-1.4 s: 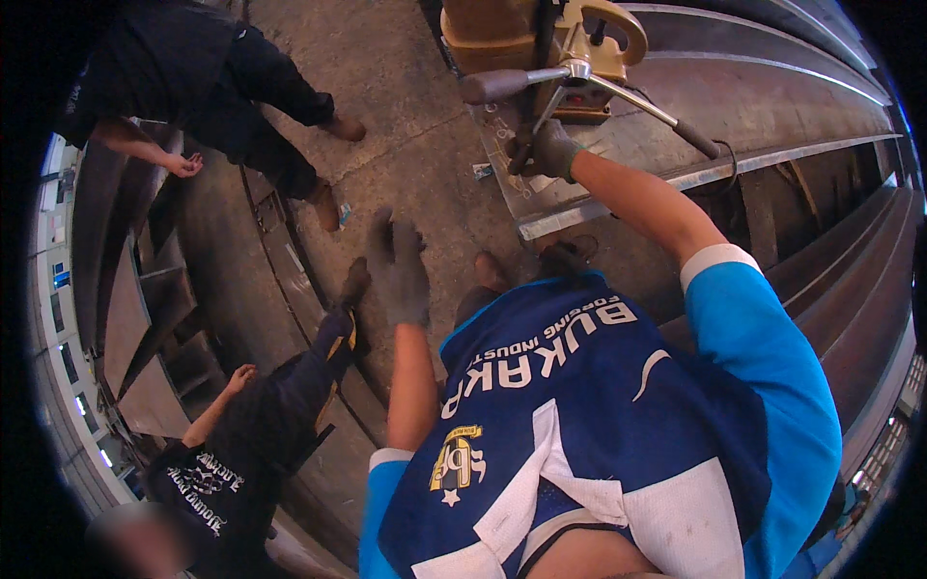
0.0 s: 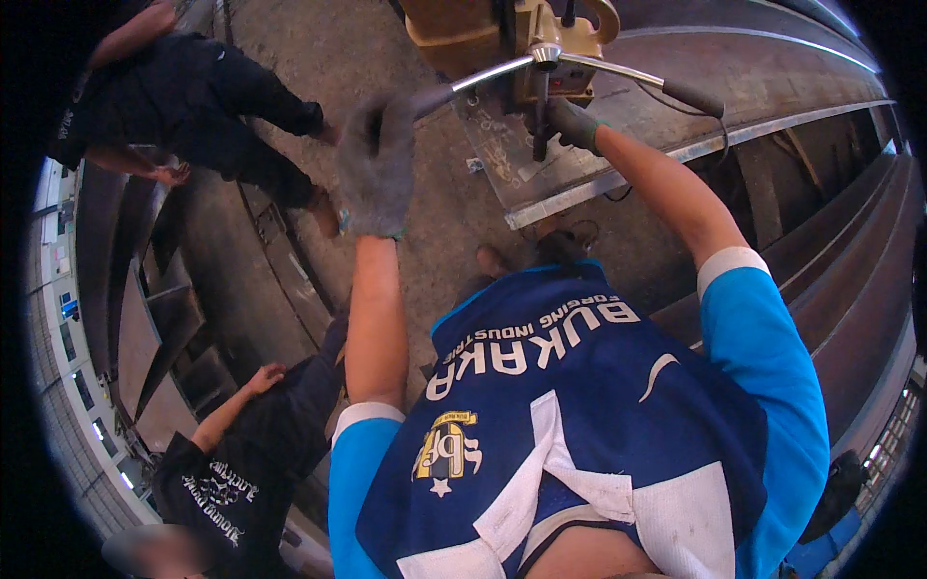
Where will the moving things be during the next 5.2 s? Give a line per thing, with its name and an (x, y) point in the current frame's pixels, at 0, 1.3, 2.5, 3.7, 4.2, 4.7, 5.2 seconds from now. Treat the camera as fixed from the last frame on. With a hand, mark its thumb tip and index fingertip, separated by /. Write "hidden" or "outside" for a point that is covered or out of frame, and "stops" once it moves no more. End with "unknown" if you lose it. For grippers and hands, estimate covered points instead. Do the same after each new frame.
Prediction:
three-spoke drill feed handle: (545, 55) (568, 76) (587, 193) (558, 63) stops
left hand: (395, 102)/(395, 102) (462, 200)/(453, 197) (474, 337)/(469, 338) (419, 307)/(410, 309) (401, 233)/(391, 226) (425, 98)/(418, 90) (417, 104)/(412, 105)
right hand: (533, 119)/(530, 127) (390, 159)/(380, 151) (448, 217)/(428, 219) (707, 116)/(713, 127) (684, 113)/(687, 121) (614, 107)/(603, 104) (597, 107)/(579, 85)

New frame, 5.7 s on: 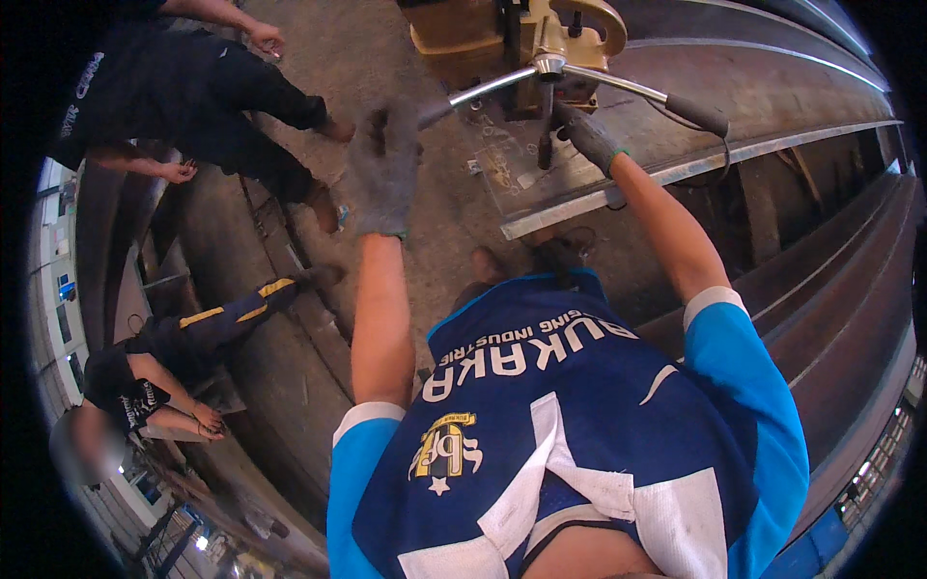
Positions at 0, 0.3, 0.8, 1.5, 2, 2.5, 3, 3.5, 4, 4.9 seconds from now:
left hand: (402, 109)/(407, 116) (415, 135)/(424, 147) (473, 154)/(472, 157) (415, 3)/outside (415, 4)/outside outside outside outside outside outside
right hand: (561, 125)/(551, 114) (577, 125)/(580, 132) (641, 121)/(627, 107) (677, 115)/(642, 99) (675, 120)/(653, 116) (676, 108)/(652, 105) (670, 101)/(647, 100) (673, 106)/(652, 102) stops

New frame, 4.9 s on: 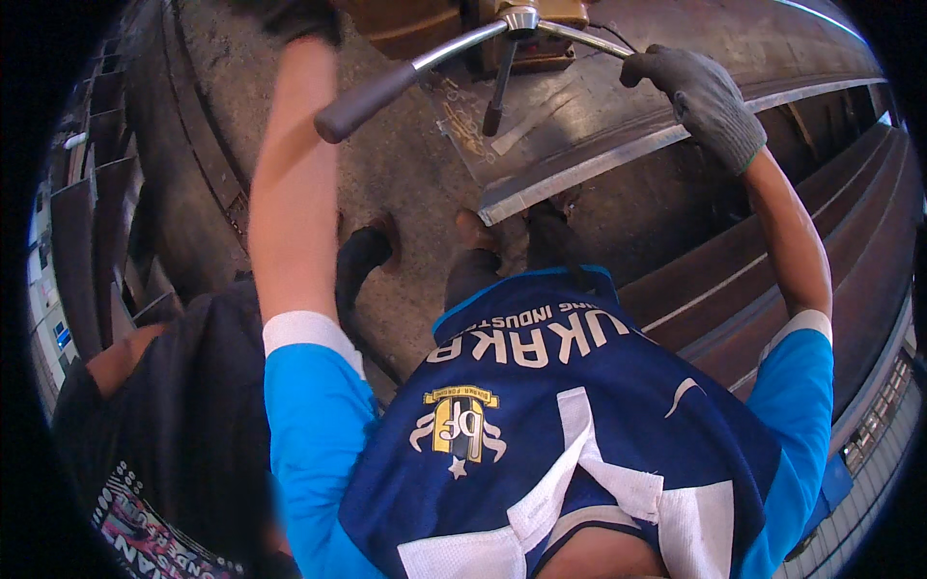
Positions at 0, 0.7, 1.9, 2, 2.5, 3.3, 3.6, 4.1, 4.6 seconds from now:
three-spoke drill feed handle: (520, 20) (513, 16) (521, 41) (523, 42) (526, 33) (519, 29) (520, 26) (518, 19) (514, 38)
left hand: outside (575, 86)/(582, 89) (349, 134)/(333, 114) (353, 139)/(341, 121) (341, 144)/(328, 124) (362, 200)/(345, 188) (370, 265)/(357, 256) (374, 226)/(364, 218) (443, 129)/(433, 107)
right hand: (666, 77)/(635, 71) (658, 76)/(634, 68) (728, 70)/(713, 26) (745, 73)/(730, 29) (757, 77)/(737, 32) (611, 89)/(604, 90) (447, 115)/(439, 122) (453, 114)/(440, 123) (414, 132)/(404, 131)

